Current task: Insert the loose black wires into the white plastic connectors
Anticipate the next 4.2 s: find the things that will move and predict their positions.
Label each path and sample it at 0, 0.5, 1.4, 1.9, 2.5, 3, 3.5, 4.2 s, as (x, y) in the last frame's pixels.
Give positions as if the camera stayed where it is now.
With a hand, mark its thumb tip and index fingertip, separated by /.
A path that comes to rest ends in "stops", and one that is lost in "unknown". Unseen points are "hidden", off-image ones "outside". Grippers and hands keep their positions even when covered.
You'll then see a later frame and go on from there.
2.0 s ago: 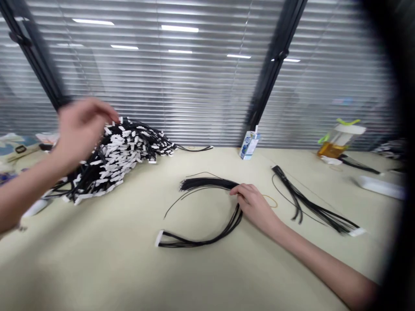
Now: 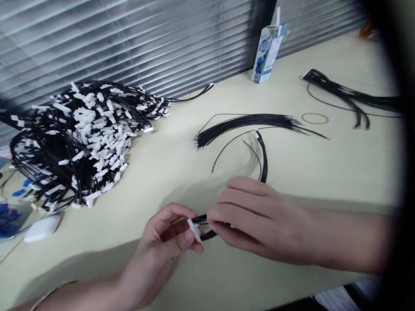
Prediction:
black wire harness with white connectors: (204, 230) (204, 229) (205, 230) (207, 235) (244, 212) (247, 217) (207, 221) (207, 220)
thin black wire: (259, 166) (253, 165) (264, 163) (263, 160) (268, 191) hidden hidden hidden
thin black wire: (239, 136) (239, 136) (239, 136) (239, 136) (242, 134) (252, 141) (307, 186) (280, 176)
left hand: (197, 231)/(195, 220) (197, 233)/(195, 219) (197, 233)/(195, 221) (201, 239)/(198, 225) (201, 235)/(201, 224) (199, 239)/(198, 228) (195, 226)/(193, 217) (197, 224)/(196, 217)
right hand: (213, 220)/(215, 222) (215, 223)/(213, 223) (218, 220)/(213, 220) (213, 225)/(211, 225) (222, 163)/(212, 161) (229, 164)/(222, 165) (242, 208)/(222, 227) (226, 215)/(223, 220)

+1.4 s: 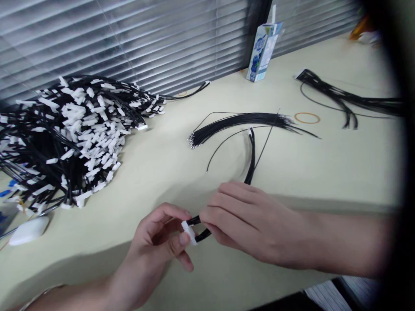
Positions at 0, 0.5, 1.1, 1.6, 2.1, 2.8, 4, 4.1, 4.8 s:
black wire harness with white connectors: (198, 230) (200, 235) (238, 211) (240, 217) (201, 221) (201, 220) (201, 218) (201, 218) (199, 225)
thin black wire: (257, 162) (256, 159) (261, 190) hidden hidden hidden hidden hidden hidden
thin black wire: (233, 134) (233, 134) (237, 133) (246, 140) (298, 186) (272, 176) (269, 176) (269, 176) (260, 169)
left hand: (190, 234)/(188, 221) (194, 239)/(192, 225) (194, 235)/(194, 224) (193, 239)/(192, 229) (188, 226)/(186, 217) (191, 225)/(190, 217) (190, 224)/(190, 216) (190, 224)/(190, 216) (190, 230)/(188, 221)
right hand: (211, 220)/(206, 220) (206, 225)/(205, 225) (217, 162)/(207, 160) (224, 163)/(217, 165) (234, 208)/(215, 227) (219, 215)/(217, 220) (217, 214)/(217, 222) (217, 214)/(217, 220) (211, 220)/(210, 222)

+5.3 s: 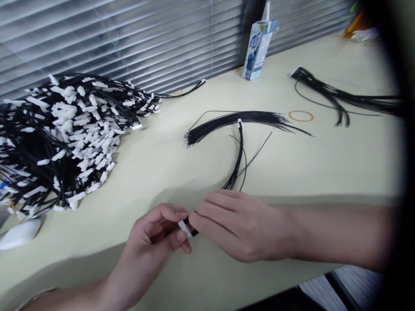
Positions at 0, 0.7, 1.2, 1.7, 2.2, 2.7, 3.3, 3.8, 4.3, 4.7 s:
black wire harness with white connectors: (189, 227) (188, 221) (225, 194) (225, 193) (218, 206) (195, 220) (196, 218) (194, 219) (220, 219) (235, 207)
thin black wire: hidden hidden hidden hidden (190, 194) (227, 197) (197, 214) (195, 217) hidden hidden
left hand: (186, 232)/(183, 225) (183, 224)/(180, 215) (186, 223)/(188, 212) (186, 222)/(188, 212) (184, 224)/(183, 213) (185, 224)/(181, 212) (184, 224)/(181, 212) (184, 225)/(181, 213) (188, 235)/(186, 224) (189, 233)/(187, 224)
right hand: (202, 228)/(196, 222) (192, 218)/(198, 216) (211, 140)/(203, 137) (211, 137)/(209, 142) (203, 188)/(200, 191) (202, 214)/(206, 216) (201, 207)/(208, 207) (200, 211)/(207, 211) (205, 193)/(209, 201) (216, 148)/(208, 147)

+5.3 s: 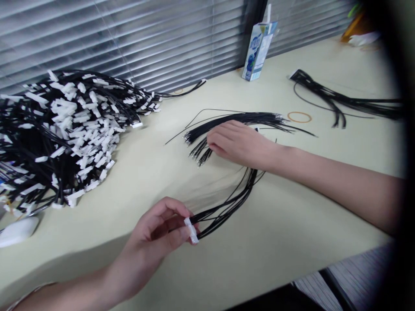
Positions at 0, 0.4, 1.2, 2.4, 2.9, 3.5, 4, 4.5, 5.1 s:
black wire harness with white connectors: (235, 201) (200, 219) (196, 210) (228, 200) (225, 197) (205, 209) (214, 197) (200, 211) (198, 213)
thin black wire: (206, 153) (192, 216) (197, 209) hidden hidden hidden hidden hidden hidden
thin black wire: hidden hidden hidden (208, 160) (212, 145) (199, 205) (209, 190) (199, 204) (200, 206)
left hand: (189, 227)/(188, 218) (184, 222)/(183, 211) (182, 217)/(179, 207) (188, 226)/(186, 218) (185, 223)/(182, 212) (181, 220)/(179, 209) stops
right hand: (214, 144)/(211, 146) (206, 206)/(201, 211) (208, 207)/(210, 207) (216, 153)/(209, 154) (220, 147)/(216, 150) (207, 194)/(200, 199) (214, 183)/(214, 190) (206, 200)/(205, 199) (206, 204)/(210, 206)

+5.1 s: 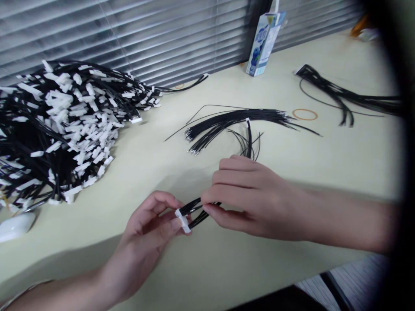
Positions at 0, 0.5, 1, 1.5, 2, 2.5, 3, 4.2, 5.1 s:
black wire harness with white connectors: (198, 213) (198, 212) (196, 215) (195, 217) (194, 218) (195, 217) (194, 217) (228, 197) (226, 197)
thin black wire: (200, 206) (201, 207) (197, 211) (196, 214) (194, 216) (196, 215) (196, 216) hidden hidden
left hand: (177, 218)/(177, 207) (178, 221)/(177, 208) (182, 221)/(179, 211) stops
right hand: (207, 203)/(210, 206) (209, 203)/(217, 208) (206, 206)/(213, 208) (204, 214)/(206, 212) (213, 208)/(204, 218) (212, 208)/(210, 219) (214, 211)/(215, 226) (218, 145)/(207, 143) (215, 151)/(213, 154)

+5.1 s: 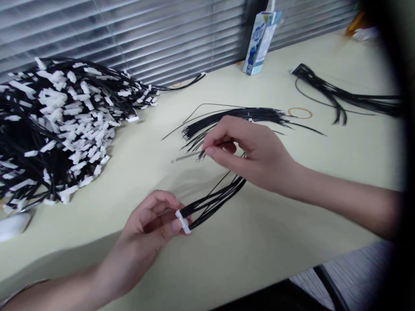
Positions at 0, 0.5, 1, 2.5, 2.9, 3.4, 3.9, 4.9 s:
black wire harness with white connectors: (222, 195) (197, 208) (195, 210) (189, 216) stops
thin black wire: (202, 152) (197, 203) (196, 205) (191, 214) stops
right hand: (211, 149)/(208, 153) (202, 194)/(205, 199) (203, 199)/(207, 199) (201, 209)/(201, 211) (203, 219)/(199, 213) (205, 215)/(205, 212) (204, 213)/(204, 212) (201, 211)/(202, 210)

